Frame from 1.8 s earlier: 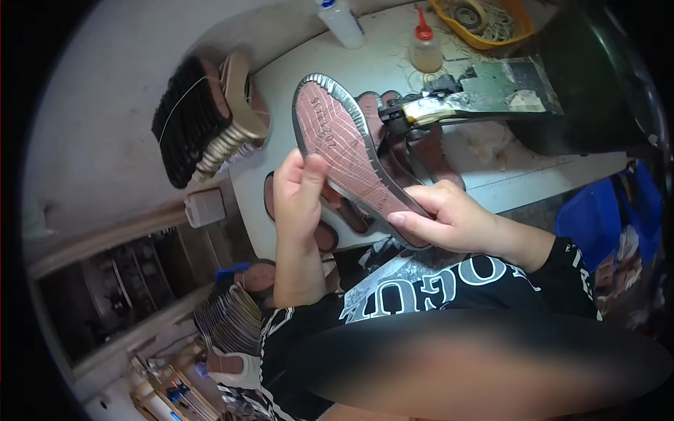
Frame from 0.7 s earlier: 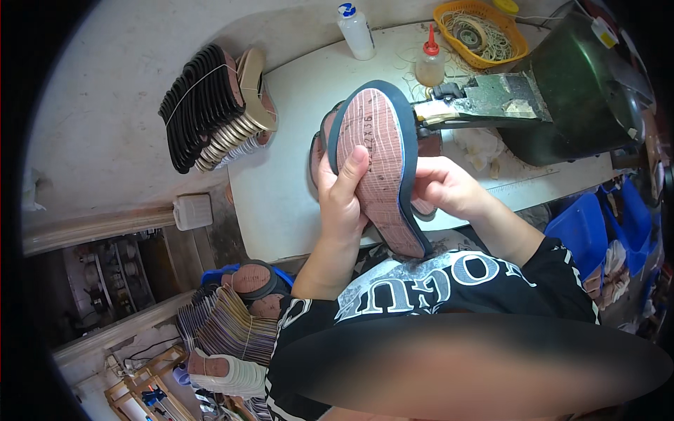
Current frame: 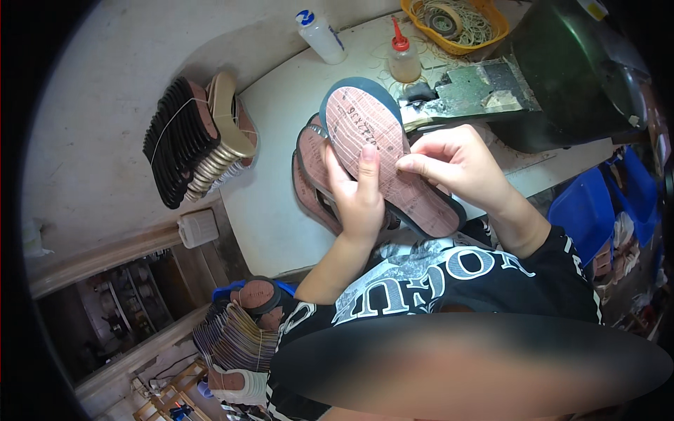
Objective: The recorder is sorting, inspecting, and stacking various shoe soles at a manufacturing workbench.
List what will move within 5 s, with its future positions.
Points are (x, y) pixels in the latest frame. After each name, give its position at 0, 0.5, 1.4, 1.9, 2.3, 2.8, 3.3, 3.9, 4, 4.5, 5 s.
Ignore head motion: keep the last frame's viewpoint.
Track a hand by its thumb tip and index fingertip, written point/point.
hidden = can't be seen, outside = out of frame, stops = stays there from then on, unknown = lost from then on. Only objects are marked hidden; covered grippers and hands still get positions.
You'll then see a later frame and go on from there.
pink insole with grey edging: (388, 163) (402, 150) (385, 107) (358, 108) (355, 143) (366, 169) (404, 177) (394, 134) (388, 128) (380, 115) (369, 105)
left hand: (369, 147)/(347, 125) (361, 96)/(358, 89) (386, 114)/(390, 74) (380, 115)/(361, 97) (383, 120)/(360, 120) (382, 129)/(362, 145) (395, 119)/(375, 149) (376, 74)/(366, 102) (372, 73)/(371, 97) (387, 111)/(383, 105) (381, 105)/(387, 82)
right hand: (405, 160)/(418, 174) (445, 118)/(416, 151) (404, 132)/(389, 157) (406, 119)/(381, 141) (410, 115)/(387, 137) (410, 113)/(386, 137) (412, 139)/(399, 159) (413, 164)/(402, 173) (411, 152)/(400, 161) (392, 168)/(382, 170) (400, 129)/(379, 141)

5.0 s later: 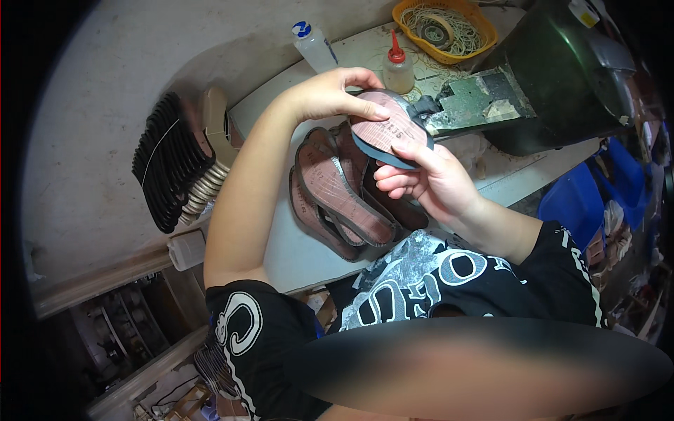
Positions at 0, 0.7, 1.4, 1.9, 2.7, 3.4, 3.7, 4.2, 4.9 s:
pink insole with grey edging: (379, 118) (352, 171) (410, 176) (398, 148) (340, 192) (329, 187) (334, 185) hidden hidden
stack of grey-edged insoles: (345, 202) (345, 202) (345, 202) (345, 202) (335, 199) (317, 218) (313, 218) (307, 232) (304, 237)
left hand: (383, 117)/(385, 93) (374, 142)/(356, 151) (400, 153)/(385, 186) (379, 108)/(365, 136) (313, 199)/(294, 194) (300, 231)/(285, 225) (286, 249)/(277, 240) (298, 241)/(283, 227) (295, 242)/(252, 235)
right hand: (405, 141)/(384, 154) (407, 132)/(383, 150) (405, 181)/(388, 168) (420, 185)/(408, 190) (363, 236)/(356, 177) (325, 204)/(329, 193) (335, 199)/(335, 195) (323, 236)/(322, 175) (325, 241)/(315, 186)

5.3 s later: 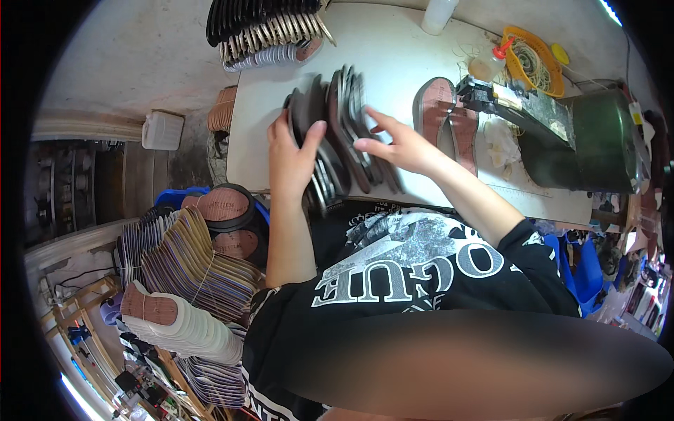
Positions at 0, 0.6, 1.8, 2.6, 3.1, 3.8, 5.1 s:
stack of grey-edged insoles: (335, 137) (332, 138) (341, 129) (342, 129) (338, 132) (341, 133) (361, 132)
pair of pink grey-edged insoles: (447, 124) (447, 124) (447, 124) (388, 111) (381, 118) hidden hidden
left hand: (320, 130)/(283, 111) (324, 122)/(267, 100) (356, 122)/(310, 89) (359, 119)/(317, 92) (283, 143)/(251, 151) (323, 137)/(288, 116) (364, 164)/(348, 175)
right hand: (361, 146)/(372, 110) (339, 156)/(370, 113) (431, 158)/(449, 134) (379, 134)/(385, 108) (374, 144)/(381, 120) (357, 151)/(366, 116) (358, 130)/(388, 81)

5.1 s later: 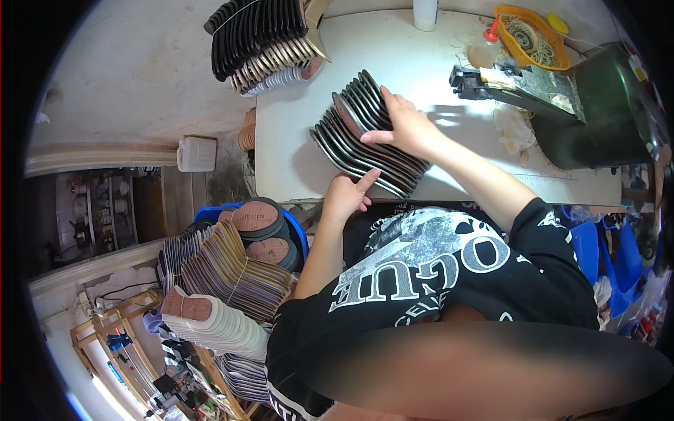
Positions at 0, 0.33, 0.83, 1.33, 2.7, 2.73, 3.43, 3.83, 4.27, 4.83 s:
stack of grey-edged insoles: (369, 139) (376, 134) (370, 133) (392, 173) (401, 181) (399, 181) (399, 178) (399, 181) (396, 182) (375, 177)
rubber band: hidden hidden hidden hidden (468, 106) (466, 105) (442, 119) (430, 134) (415, 149) (383, 177)
left hand: (376, 169)/(367, 180) (364, 173)/(371, 183) (364, 184)/(366, 192) (372, 236)/(383, 230) (401, 142)/(379, 153) (401, 142)/(379, 153) (408, 132)/(403, 125) (434, 129)/(432, 125) (405, 151)/(386, 157) (364, 172)/(350, 177)
right hand: (365, 138)/(387, 86) (364, 137)/(382, 83) (369, 176)/(362, 106) (423, 212)/(379, 153) (476, 117)/(476, 113) (476, 118)/(477, 113) (443, 124)/(445, 121) (428, 146)/(429, 129) (431, 162)/(432, 138) (399, 194)/(414, 197)

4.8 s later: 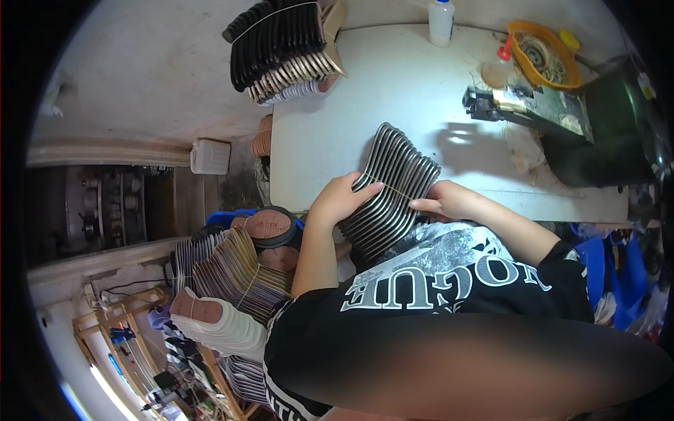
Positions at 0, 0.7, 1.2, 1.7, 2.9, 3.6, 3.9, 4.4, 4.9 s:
stack of grey-edged insoles: (388, 189) (381, 173) (383, 177) (389, 183) (249, 22) stops
bundle of white-edged insoles: (216, 321) (216, 321) (216, 321) (216, 321) (216, 321) (216, 321) (224, 335) (234, 309) (238, 314)
rubber band: (396, 191) (388, 169) (391, 171) (404, 178) hidden hidden hidden hidden hidden
left hand: (377, 185)/(363, 189) (365, 167)/(355, 164) (367, 164)/(362, 161) (380, 178)/(375, 164) (234, 76)/(240, 69) (215, 360)/(206, 355) (226, 353)/(217, 354) (282, 344)/(260, 353) (308, 347)/(290, 348)
right hand: (411, 207)/(426, 210) (412, 187)/(427, 147) (392, 141)/(406, 122) (394, 141)/(390, 135) outside (268, 173)/(252, 132) (243, 288)/(227, 264) (214, 296)/(222, 296) (209, 307)/(219, 309)

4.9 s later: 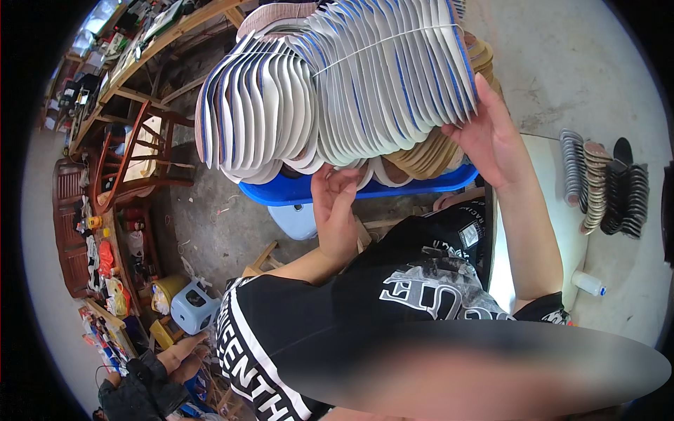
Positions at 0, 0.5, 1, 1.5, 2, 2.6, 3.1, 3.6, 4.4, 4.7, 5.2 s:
stack of grey-edged insoles: (635, 200) (635, 200) (635, 200) (635, 200) (635, 200) (635, 200) (597, 261) (582, 270) (581, 274) stops
bundle of white-edged insoles: (390, 79) (440, 74) (469, 117) (546, 272) (534, 229) (539, 230) (532, 221) stops
bundle of tan-edged insoles: (430, 156) (430, 156) (430, 156) (430, 156) (430, 156) (432, 172) (418, 151) (411, 147) (410, 144) (400, 149) (403, 161)
left hand: (353, 192)/(331, 158) (367, 177)/(379, 141) (414, 222)/(416, 147) (535, 235)/(534, 252) (496, 256)/(507, 249) (464, 203)/(467, 152) (467, 201)/(472, 154) (464, 194)/(474, 151) (463, 192)/(476, 149) (449, 168)/(445, 153) (456, 160)/(443, 158)
right hand: (486, 79)/(446, 73) (556, 89)/(517, 68) (583, 223)/(557, 145) (515, 369)/(559, 306) (528, 264)/(554, 246) (530, 271)/(554, 250) (585, 259)/(584, 270) (567, 276)/(565, 272) (552, 254)/(557, 279) (525, 262)/(535, 270) (489, 277)/(481, 253)

